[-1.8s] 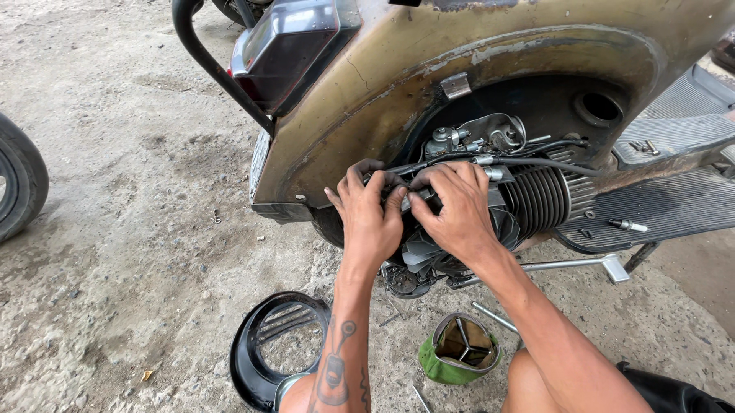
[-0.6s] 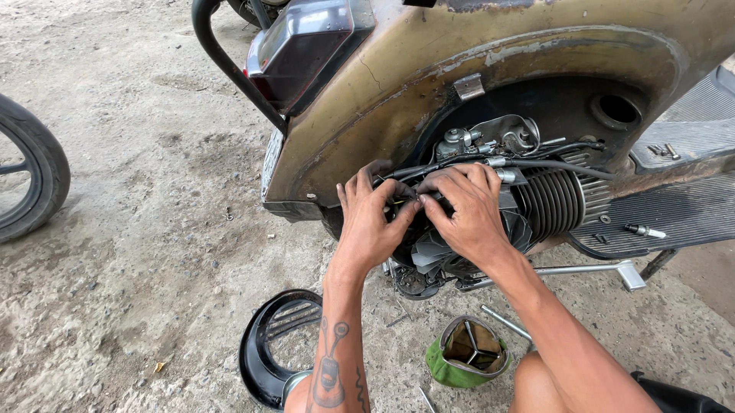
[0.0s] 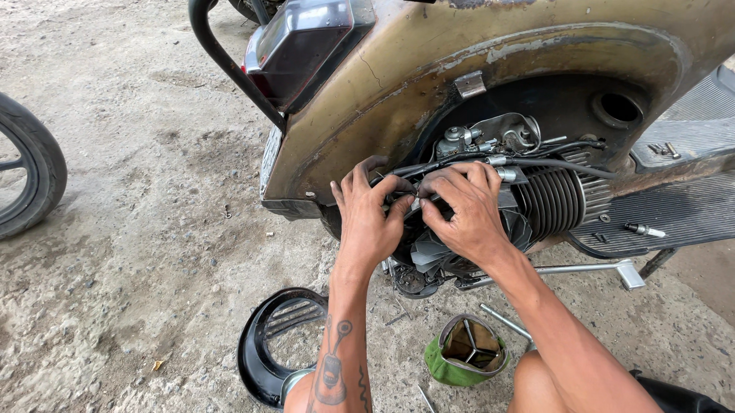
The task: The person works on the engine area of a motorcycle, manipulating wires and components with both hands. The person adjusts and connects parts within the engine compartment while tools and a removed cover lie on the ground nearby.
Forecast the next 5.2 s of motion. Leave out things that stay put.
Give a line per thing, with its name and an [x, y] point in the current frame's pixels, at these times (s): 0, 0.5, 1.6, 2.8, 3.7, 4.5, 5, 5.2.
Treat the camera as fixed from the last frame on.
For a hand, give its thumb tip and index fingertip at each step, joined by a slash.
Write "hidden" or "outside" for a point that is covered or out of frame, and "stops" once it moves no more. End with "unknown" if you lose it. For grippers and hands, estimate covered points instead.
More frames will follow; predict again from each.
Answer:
left hand: [413, 200]/[409, 192] [409, 198]/[406, 192] [412, 190]/[404, 193] [409, 193]/[404, 195] [393, 182]/[393, 183] [404, 204]/[401, 191] [402, 200]/[402, 190] [410, 203]/[410, 187]
right hand: [419, 199]/[423, 195] [417, 196]/[422, 190] [420, 192]/[422, 187] [419, 192]/[421, 189] [427, 197]/[420, 185] [442, 191]/[438, 187] [453, 186]/[452, 184] [458, 185]/[455, 182]

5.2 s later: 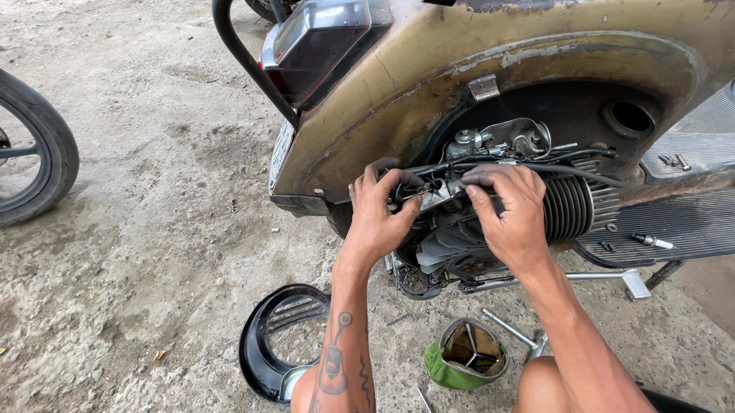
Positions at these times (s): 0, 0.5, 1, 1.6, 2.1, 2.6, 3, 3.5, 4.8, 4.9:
left hand: [420, 203]/[420, 187] [435, 198]/[434, 187] [442, 196]/[437, 183] [436, 191]/[430, 187] [443, 190]/[434, 181] [440, 188]/[436, 180] [439, 183]/[436, 177] [442, 189]/[439, 180] [441, 187]/[436, 186] [442, 186]/[436, 186]
right hand: [469, 187]/[465, 183] [445, 201]/[447, 188] [443, 188]/[449, 187] [450, 181]/[446, 170] [436, 176]/[439, 172] [448, 180]/[444, 167] [445, 183]/[443, 168] [446, 182]/[441, 171] [447, 186]/[439, 181] [446, 188]/[443, 181]

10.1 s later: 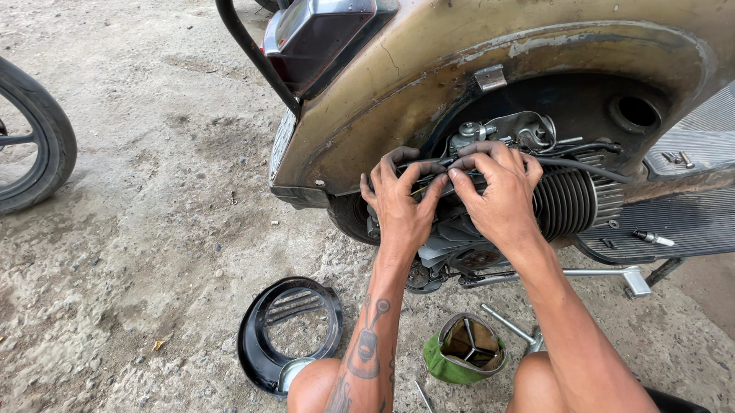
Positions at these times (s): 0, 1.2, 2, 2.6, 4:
right hand: [455, 173]/[456, 171] [457, 179]/[459, 169] [452, 177]/[452, 169] [448, 178]/[447, 159] [453, 177]/[455, 174]

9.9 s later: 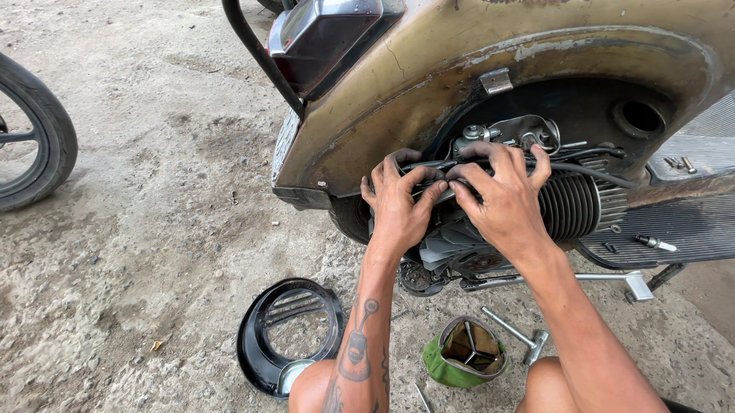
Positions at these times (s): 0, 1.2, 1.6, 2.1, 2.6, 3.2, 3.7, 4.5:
right hand: [455, 182]/[456, 175] [450, 178]/[462, 178] [447, 187]/[461, 160] [454, 183]/[458, 178] [453, 181]/[461, 179] [453, 187]/[464, 162] [453, 181]/[460, 179] [457, 185]/[461, 173]

